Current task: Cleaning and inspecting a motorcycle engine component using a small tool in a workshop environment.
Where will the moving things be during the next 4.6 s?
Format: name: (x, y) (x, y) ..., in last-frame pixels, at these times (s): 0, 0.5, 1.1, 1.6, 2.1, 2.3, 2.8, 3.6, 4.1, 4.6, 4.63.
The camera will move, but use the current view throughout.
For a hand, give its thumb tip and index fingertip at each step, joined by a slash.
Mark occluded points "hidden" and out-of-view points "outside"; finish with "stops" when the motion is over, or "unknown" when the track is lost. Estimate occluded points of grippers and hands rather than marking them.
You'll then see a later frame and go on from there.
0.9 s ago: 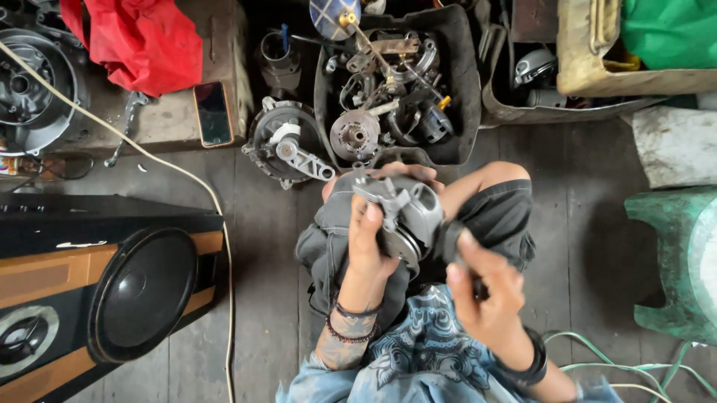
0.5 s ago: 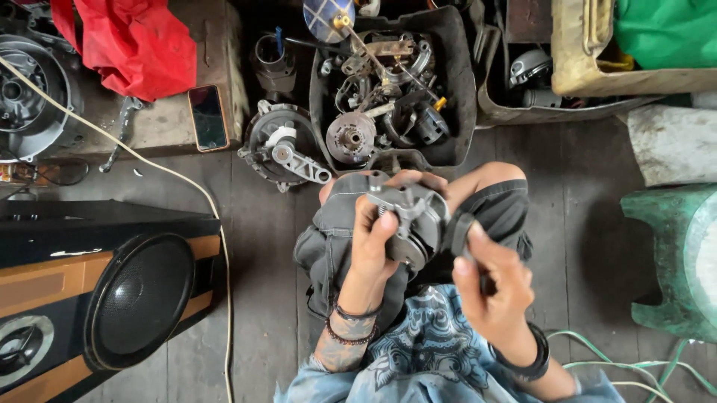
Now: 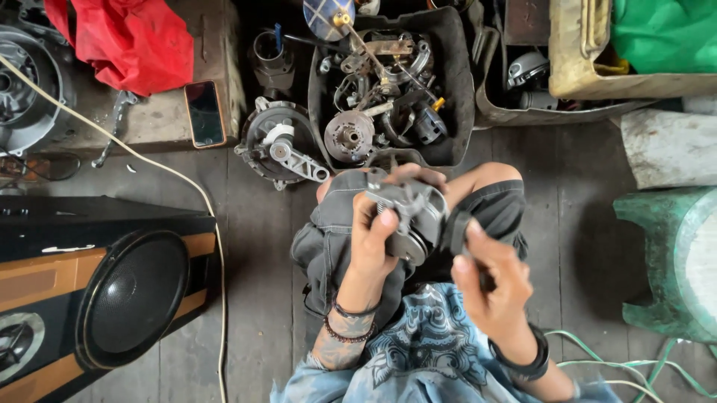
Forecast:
silver metal engine component: (410, 219) (411, 221) (420, 213) (435, 211) (421, 209) (424, 216) (409, 221) (422, 204) stops
small dark cleaning brush: (458, 235) (460, 240) (460, 248) (466, 236) (457, 234) (471, 222) (458, 217) (470, 225) (423, 265) (447, 266) (449, 267)
left hand: (396, 215)/(418, 170) (399, 219)/(421, 176) (406, 210)/(422, 169) (448, 220)/(445, 179) (418, 212)/(427, 172) (403, 214)/(433, 184) (359, 195)/(408, 160) (379, 176)/(427, 158) (380, 165)/(434, 153) (387, 197)/(436, 160) (389, 193)/(434, 159)
right hand: (462, 258)/(472, 235) (464, 262)/(474, 242) (462, 266)/(467, 241) (464, 251)/(466, 231) (459, 256)/(462, 234) (474, 242)/(479, 213) (469, 234)/(470, 207) (472, 245)/(481, 224) (429, 262)/(432, 254) (458, 265)/(446, 249) (462, 269)/(448, 249)

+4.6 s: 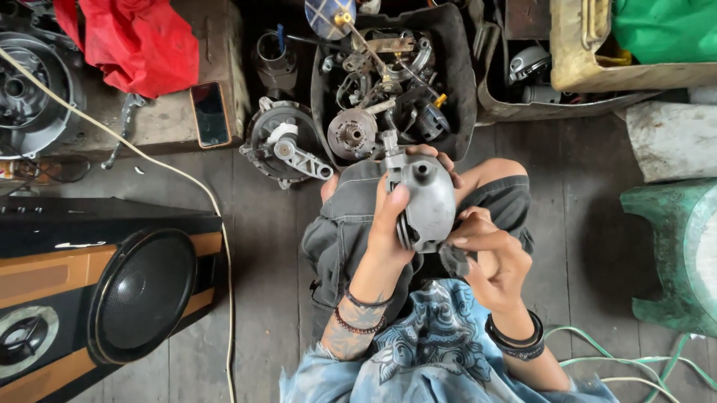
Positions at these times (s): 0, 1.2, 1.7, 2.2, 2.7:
silver metal engine component: (423, 199) (408, 197) (415, 198) (415, 205) (412, 204)
small dark cleaning brush: (454, 260) (437, 242) (450, 240) (459, 221) (458, 214)
left hand: (393, 186)/(437, 153) (370, 161)/(409, 135) (377, 167)/(415, 129) (387, 181)/(403, 110) (390, 187)/(412, 128)
right hand: (466, 261)/(452, 242) (437, 247)/(442, 230) (454, 238)/(454, 219) (457, 230)/(472, 231) (454, 225)/(476, 210)

